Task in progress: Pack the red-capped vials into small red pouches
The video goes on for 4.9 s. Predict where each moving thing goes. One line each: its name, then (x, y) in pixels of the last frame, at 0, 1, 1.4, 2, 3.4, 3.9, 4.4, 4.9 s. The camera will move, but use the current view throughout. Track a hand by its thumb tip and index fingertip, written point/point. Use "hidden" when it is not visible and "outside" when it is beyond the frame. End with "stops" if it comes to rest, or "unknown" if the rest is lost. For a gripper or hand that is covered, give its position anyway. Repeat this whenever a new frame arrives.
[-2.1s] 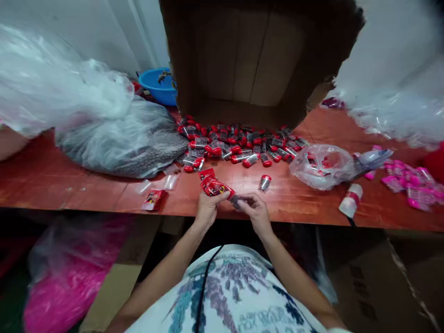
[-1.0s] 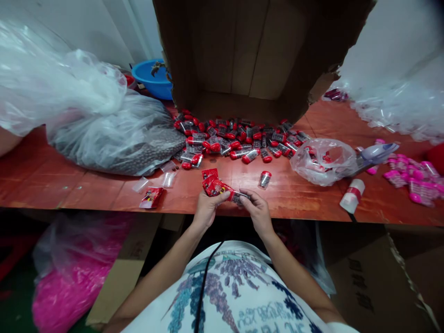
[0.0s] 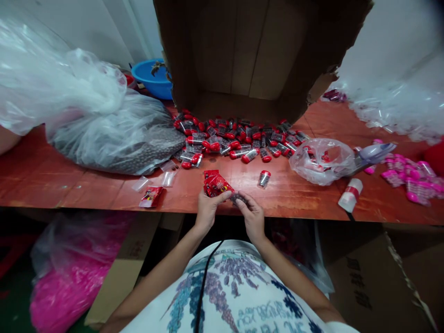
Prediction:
bunch of red pouches: (212, 182) (212, 182) (210, 184) (209, 185) (209, 179) (203, 165) (196, 166) (199, 163)
red-capped vial: (235, 196) (236, 197) (236, 197) (235, 198) (233, 192) (224, 177) (222, 179) (225, 182)
small red pouch: (223, 186) (229, 183) (228, 184) (227, 185) (226, 180) (215, 168) (212, 170) (213, 171)
left hand: (230, 193)/(223, 188) (226, 189)/(223, 184) (228, 193)/(222, 186) (222, 190)/(220, 185) (224, 186)/(220, 188) (220, 176)/(215, 175) (213, 173)/(207, 176) (219, 175)/(211, 174)
right hand: (239, 201)/(239, 192) (242, 197)/(241, 192) (243, 199)/(243, 192) (242, 198)/(242, 193) (239, 192)/(238, 189) (228, 179)/(228, 177) (225, 182)/(224, 173) (227, 188)/(226, 173)

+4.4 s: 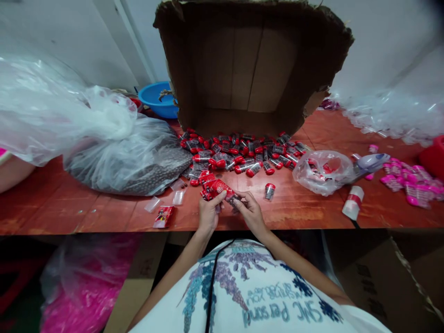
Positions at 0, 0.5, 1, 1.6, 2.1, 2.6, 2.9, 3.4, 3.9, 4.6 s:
bunch of red pouches: (209, 187) (212, 185) (221, 185) (221, 188) (222, 190) (224, 192) (230, 192) (232, 191) (235, 200) (228, 200)
red-capped vial: (234, 198) (238, 201) (240, 201) (241, 201) (242, 204) (243, 205) (244, 207) (247, 202) (277, 200) (296, 198)
small red pouch: (223, 190) (225, 191) (230, 192) (231, 194) (232, 196) (234, 198) (238, 199) (240, 197) (272, 197) (293, 195)
left hand: (226, 193)/(219, 196) (231, 195)/(223, 194) (239, 197)/(234, 194) (240, 197)/(231, 196) (239, 201)/(234, 201) (240, 203)/(235, 203) (245, 204)/(238, 204) (247, 203)/(241, 203) (244, 199)/(245, 199) (243, 206)/(238, 202)
right hand: (237, 201)/(234, 192) (239, 207)/(237, 192) (239, 207)/(241, 198) (237, 208)/(238, 192) (238, 211)/(239, 198) (243, 212)/(242, 195) (243, 213)/(241, 199) (246, 210)/(244, 194) (277, 206)/(277, 194) (246, 205)/(243, 196)

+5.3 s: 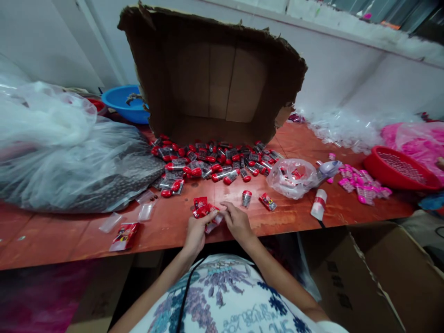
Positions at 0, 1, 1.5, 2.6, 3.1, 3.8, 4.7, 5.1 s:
bunch of red pouches: (201, 208) (190, 206) (190, 205) (194, 203) (200, 206) (205, 207) (182, 212) (185, 210)
red-capped vial: (246, 198) (220, 209) (221, 208) (222, 214) (221, 213) (261, 205) stops
red-capped vial: (230, 178) (230, 178) (230, 178) (230, 178) (230, 178) (230, 178) (221, 201) (215, 212)
small red pouch: (214, 216) (207, 212) (206, 213) (207, 207) (211, 208) (258, 202) stops
small red pouch: hidden hidden hidden hidden hidden (218, 217) (195, 217) (199, 216)
left hand: (218, 211)/(214, 209) (205, 203)/(201, 203) (205, 202)/(201, 203) (213, 212)/(206, 207) (220, 214)/(215, 213) (219, 212)/(213, 203) (192, 207)/(190, 207) (197, 206)/(195, 207)
right hand: (225, 210)/(220, 203) (218, 215)/(220, 200) (218, 215)/(221, 200) (215, 222)/(220, 210) (220, 221)/(218, 205) (227, 215)/(227, 207) (222, 203)/(218, 198) (219, 212)/(216, 206)

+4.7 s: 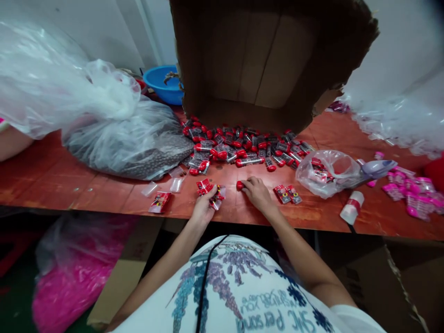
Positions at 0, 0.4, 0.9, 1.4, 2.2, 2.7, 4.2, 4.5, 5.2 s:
bunch of red pouches: (207, 190) (210, 188) (210, 187) (211, 187) (210, 190) (218, 188) (226, 190) (225, 189) (202, 186)
red-capped vial: (243, 186) (239, 195) (240, 195) (240, 197) (239, 199) (239, 198) (253, 196) (276, 192) (275, 195)
small red pouch: (219, 196) (223, 196) (226, 195) (228, 192) (229, 193) (231, 193) (248, 194) (273, 189) (272, 193)
left hand: (216, 187)/(215, 186) (221, 187)/(219, 187) (224, 187)/(220, 188) (229, 192)/(223, 189) (234, 198)/(220, 184) (236, 198)/(230, 195) (240, 198)/(237, 190) (238, 195)/(233, 188) (213, 184)/(210, 185)
right hand: (245, 187)/(241, 182) (243, 195)/(239, 189) (245, 194)/(242, 189) (242, 199)/(240, 193) (241, 201)/(238, 197) (241, 203)/(238, 199) (256, 199)/(257, 193) (272, 193)/(271, 188) (247, 169)/(241, 163)

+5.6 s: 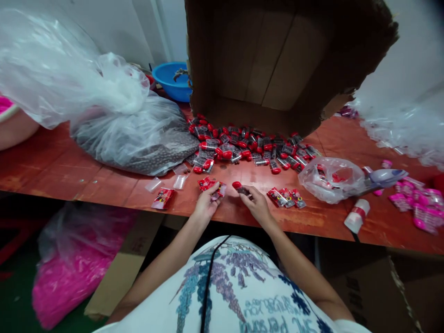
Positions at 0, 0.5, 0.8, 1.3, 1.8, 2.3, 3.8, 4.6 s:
bunch of red pouches: (209, 187) (210, 185) (211, 182) (215, 181) (220, 184) (227, 188) (214, 189) (213, 190)
red-capped vial: (241, 189) (239, 193) (238, 196) (240, 197) (242, 199) (246, 200) hidden (271, 201)
red-capped vial: (261, 162) (261, 162) (261, 162) (261, 162) (261, 162) (261, 162) (256, 164) (243, 187)
small red pouch: (219, 192) (223, 191) (228, 189) (227, 188) (230, 190) (237, 192) hidden (268, 198)
left hand: (218, 183)/(217, 183) (223, 184)/(219, 184) (226, 184)/(221, 184) (235, 191)/(226, 181) (238, 196)/(231, 190) (242, 198)/(238, 194) (224, 189)/(220, 186) (223, 185)/(220, 186)
right hand: (242, 195)/(239, 188) (240, 200)/(239, 190) (239, 201)/(238, 190) (239, 203)/(238, 192) (237, 206)/(238, 190) (241, 207)/(241, 198) (246, 174)/(250, 168) (243, 192)/(244, 177)

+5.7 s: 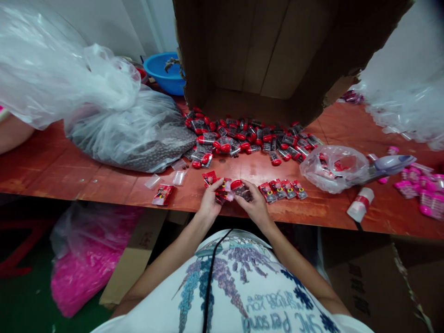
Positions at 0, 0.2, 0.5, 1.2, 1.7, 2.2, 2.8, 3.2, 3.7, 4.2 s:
bunch of red pouches: (214, 184) (214, 184) (216, 184) (216, 178) (219, 177) (221, 178) (223, 178) (229, 180) (231, 183) (226, 185)
red-capped vial: (240, 190) (241, 189) (242, 190) (242, 192) (245, 192) (247, 192) (248, 193) (248, 192) (254, 191) (285, 189)
small red pouch: (226, 189) (228, 189) (229, 188) (228, 182) (230, 182) (233, 183) (233, 183) (235, 185) (242, 187) (280, 185)
left hand: (224, 180)/(224, 179) (224, 180)/(224, 179) (226, 181)/(226, 181) (236, 186)/(230, 183) (239, 189)/(232, 185) unknown
right hand: (238, 196)/(240, 181) (239, 196)/(242, 181) (240, 198)/(242, 180) (240, 199)/(240, 187) (239, 199)/(242, 188) (240, 198)/(244, 184) (239, 198)/(242, 190) (240, 198)/(244, 189) (243, 197)/(244, 186) (282, 189)/(283, 181)

